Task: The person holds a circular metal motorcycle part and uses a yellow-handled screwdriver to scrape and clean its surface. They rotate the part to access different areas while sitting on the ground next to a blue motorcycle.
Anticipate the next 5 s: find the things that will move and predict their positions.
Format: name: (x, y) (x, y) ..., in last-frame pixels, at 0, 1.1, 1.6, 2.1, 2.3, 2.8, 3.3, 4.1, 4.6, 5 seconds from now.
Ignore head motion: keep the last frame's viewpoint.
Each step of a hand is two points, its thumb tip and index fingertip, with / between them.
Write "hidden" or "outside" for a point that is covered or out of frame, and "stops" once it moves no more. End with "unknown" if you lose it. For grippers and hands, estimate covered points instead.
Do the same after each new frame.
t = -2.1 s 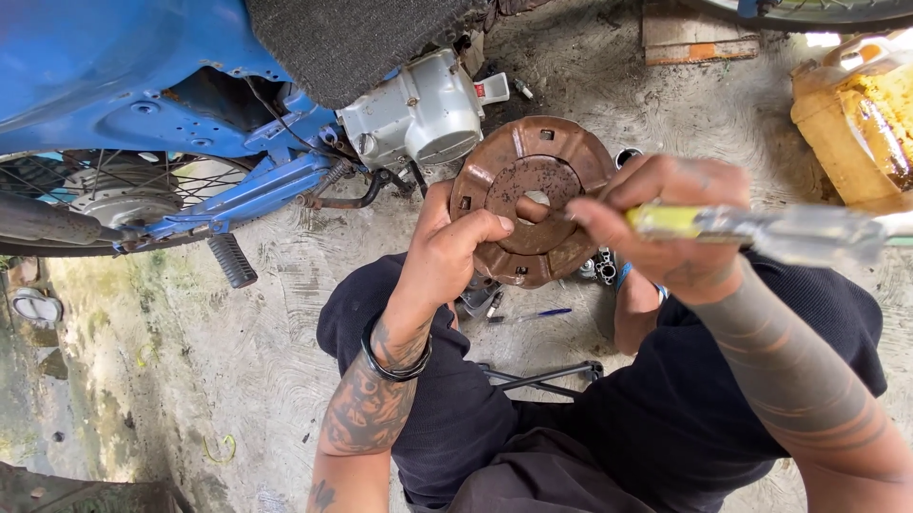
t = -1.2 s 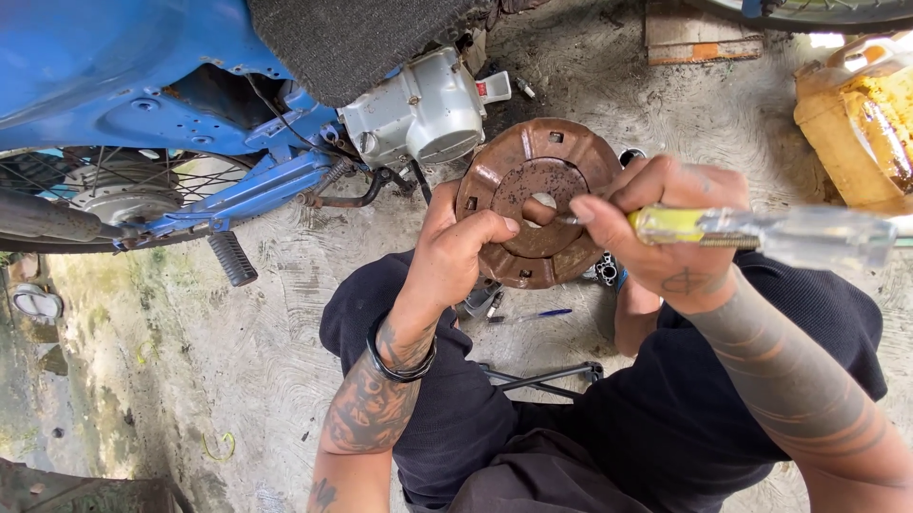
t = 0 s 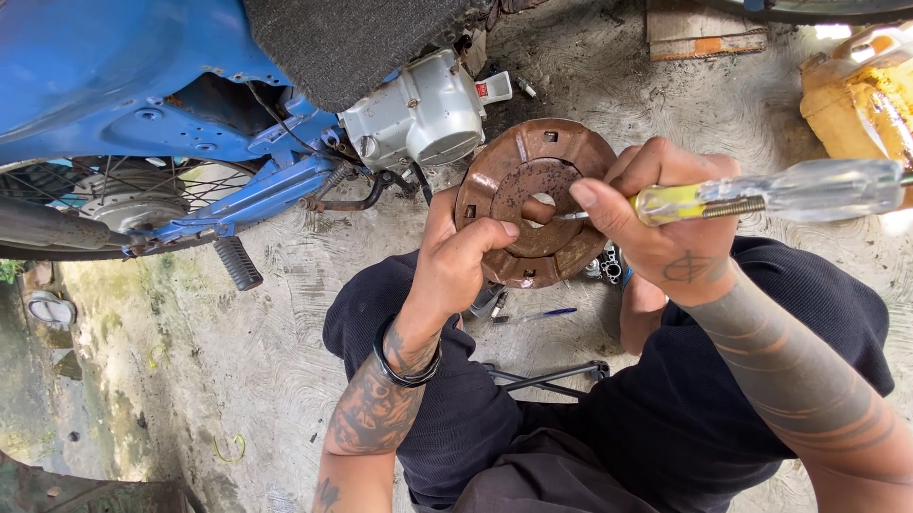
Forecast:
rusty round metal clutch plate: (538, 204) (536, 199) (535, 194) (536, 194) (537, 194) (535, 195) (533, 193) (531, 186) stops
yellow and clear handled screwdriver: (713, 200) (710, 231) (717, 221) (711, 229) (724, 219) (731, 222) (724, 230) (721, 229) (721, 222) (720, 235)
left hand: (509, 239)/(510, 236) (502, 239)/(505, 233) (502, 223)/(507, 203) (500, 229)/(502, 232) (501, 221)/(521, 208) (495, 230)/(484, 207) (494, 228)/(482, 204) (496, 217)/(506, 190) (498, 216)/(502, 192) (497, 216)/(495, 190)
right hand: (576, 185)/(625, 209) (563, 207)/(614, 223) (576, 183)/(628, 216) (562, 204)/(618, 215) (580, 184)/(633, 211) (588, 184)/(642, 207) (579, 197)/(634, 220) (578, 194)/(632, 212) (586, 182)/(634, 205) (580, 190)/(629, 212)

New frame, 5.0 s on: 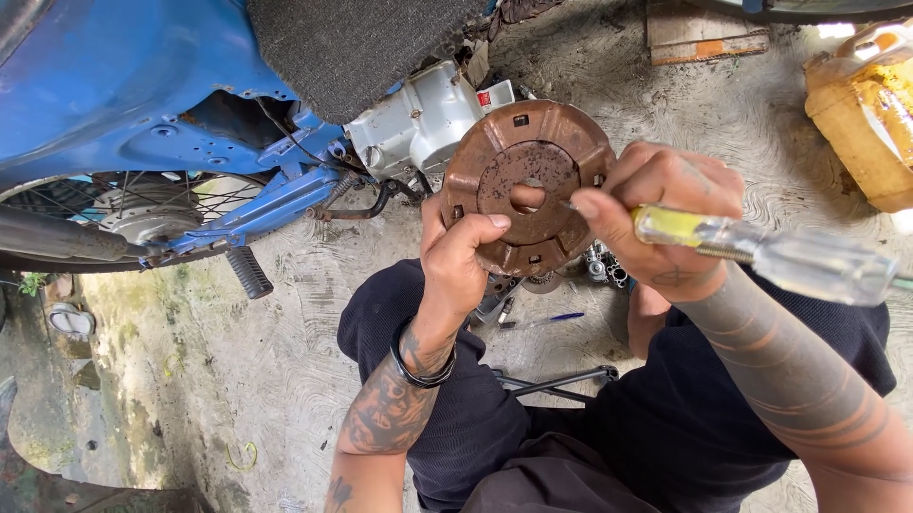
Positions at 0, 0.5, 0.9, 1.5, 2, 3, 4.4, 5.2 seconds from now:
rusty round metal clutch plate: (526, 190) (516, 187) (506, 187) (522, 201) (521, 201) (516, 204) (528, 197) (531, 195)
yellow and clear handled screwdriver: (709, 235) (810, 138) (706, 311) (647, 348) (671, 333) (662, 339) (664, 317) (690, 319)
left hand: (496, 221)/(493, 196) (486, 225)/(499, 177) (479, 229)/(463, 192) (499, 257)/(501, 245) (510, 256)/(507, 248) (493, 249)/(465, 190) (512, 241)/(472, 192) (510, 236)/(478, 194)
right hand: (572, 195)/(621, 215) (690, 109)/(686, 105) (595, 222)/(609, 230) (566, 262)/(568, 248) (577, 241)/(592, 240) (572, 245)/(582, 244) (578, 224)/(577, 226) (584, 233)/(584, 238)

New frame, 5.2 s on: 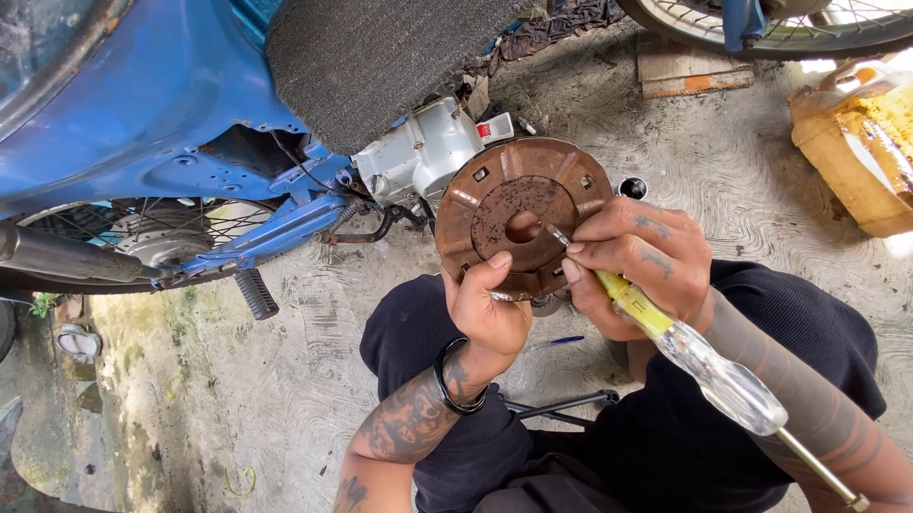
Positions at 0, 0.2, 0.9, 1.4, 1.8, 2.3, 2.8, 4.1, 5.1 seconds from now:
yellow and clear handled screwdriver: (666, 333) (664, 343) (649, 333) (660, 339) (657, 331) (666, 333) (667, 329) (657, 322) (651, 319)
left hand: (504, 258)/(474, 219) (498, 259)/(473, 228) (502, 257)/(473, 225) (504, 256)/(476, 224) (503, 259)/(474, 230) (502, 250)/(474, 223) (494, 239)/(469, 211) (501, 241)/(478, 216) (504, 254)/(478, 233)

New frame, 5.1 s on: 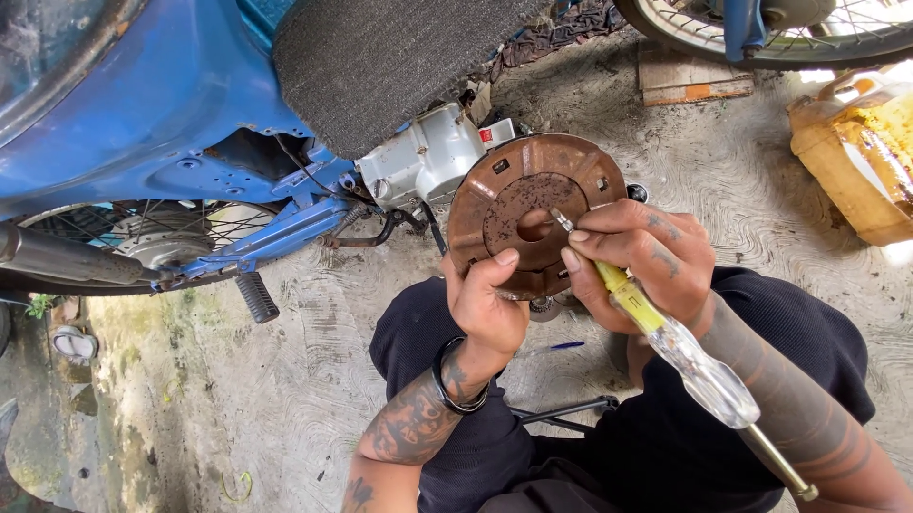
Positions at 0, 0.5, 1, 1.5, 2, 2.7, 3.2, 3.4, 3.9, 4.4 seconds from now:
yellow and clear handled screwdriver: (658, 326) (656, 325) (667, 327) (672, 328) (666, 332) (659, 337) (656, 334) (657, 330) (680, 342) (663, 327)
left hand: (508, 260)/(483, 239) (504, 248)/(481, 229) (498, 253)/(477, 232) (505, 258)/(483, 229) (503, 253)/(482, 226) (501, 251)/(481, 227) (501, 250)/(481, 226) (497, 251)/(477, 228) (488, 259)/(469, 234) (498, 250)/(472, 219)
right hand: (569, 246)/(575, 249) (570, 238)/(573, 242) (568, 247)/(572, 254) (578, 244)/(579, 247) (573, 248)/(576, 251) (573, 248)/(573, 252) (570, 248)/(570, 252) (577, 239)/(581, 245) (589, 255)/(597, 251) (575, 242)/(580, 239)

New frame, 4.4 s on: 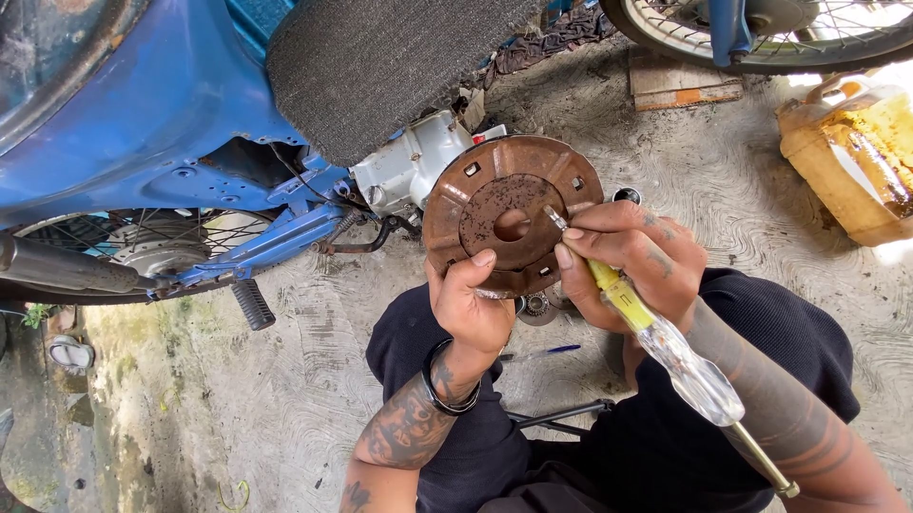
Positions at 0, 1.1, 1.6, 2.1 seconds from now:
left hand: (490, 253)/(463, 223) (487, 263)/(468, 243) (500, 260)/(476, 236) (484, 260)/(465, 238)

